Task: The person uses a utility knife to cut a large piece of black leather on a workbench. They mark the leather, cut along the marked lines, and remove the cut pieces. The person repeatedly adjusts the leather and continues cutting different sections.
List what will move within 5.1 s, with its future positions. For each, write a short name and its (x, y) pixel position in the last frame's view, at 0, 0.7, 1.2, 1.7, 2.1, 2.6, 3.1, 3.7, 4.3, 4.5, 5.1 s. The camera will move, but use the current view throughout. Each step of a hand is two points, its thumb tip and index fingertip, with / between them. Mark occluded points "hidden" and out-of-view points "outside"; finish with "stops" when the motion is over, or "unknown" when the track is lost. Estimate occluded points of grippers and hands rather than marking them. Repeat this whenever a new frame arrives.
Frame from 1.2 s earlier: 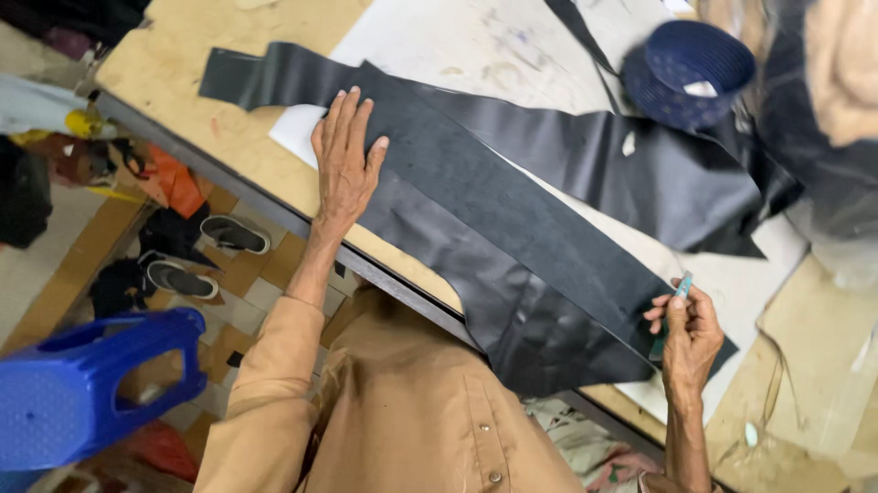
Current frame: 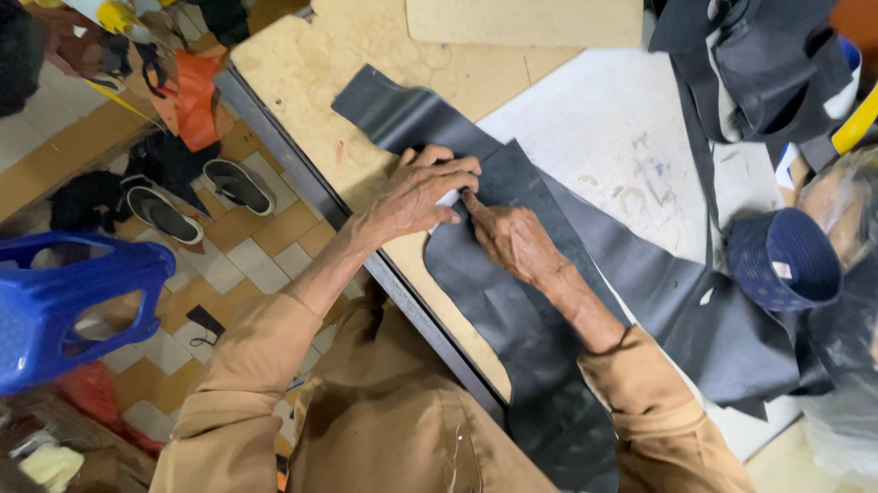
teal utility knife: (465, 196) hidden hidden hidden hidden hidden hidden outside outside outside outside
curved black leather offcut: (514, 329) (514, 329) (514, 329) (514, 329) (514, 329) (514, 329) (514, 329) (514, 329) (544, 394) (558, 394) (479, 385)
left hand: (454, 225)/(470, 191) (499, 288)/(522, 254) (519, 302)/(545, 277) (525, 337)/(552, 306) (561, 395)/(589, 365) (558, 389)/(588, 360) (553, 391)/(584, 363) (557, 391)/(584, 361) outside/(589, 461) outside/(615, 478) outside/(572, 459)
right hand: (478, 225)/(469, 191) (521, 292)/(511, 260) (557, 348)/(547, 310) (589, 401)/(579, 366) (599, 419)/(589, 384) (621, 462)/(617, 430) (630, 464)/(614, 433) outside/(653, 488) outside outside outside

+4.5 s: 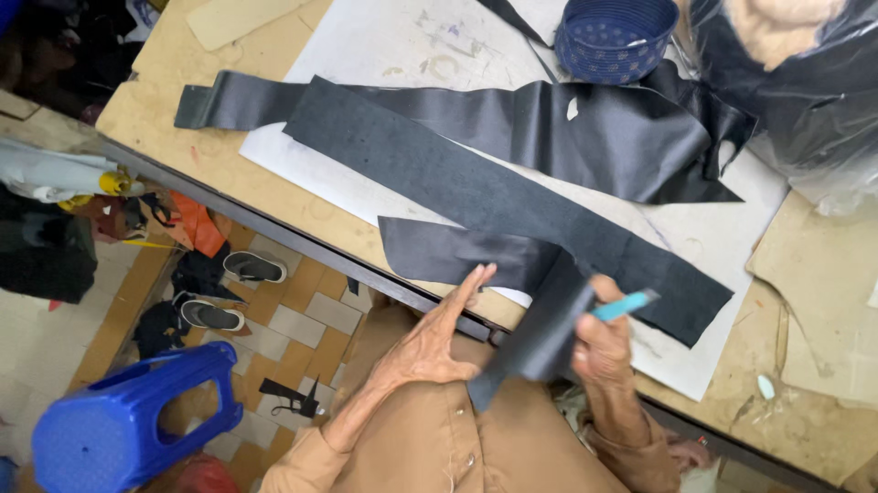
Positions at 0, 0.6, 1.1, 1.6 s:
teal utility knife: (621, 307) (469, 283) (512, 329) (718, 352)
curved black leather offcut: (528, 281) (446, 300) (439, 236) (504, 30)
left hand: (488, 380)/(482, 275) (439, 313)/(470, 291) (469, 215)/(484, 206) (511, 136)/(503, 70)
right hand: (577, 310)/(581, 290) (436, 284)/(434, 272) (477, 295)/(481, 279) (698, 331)/(713, 348)

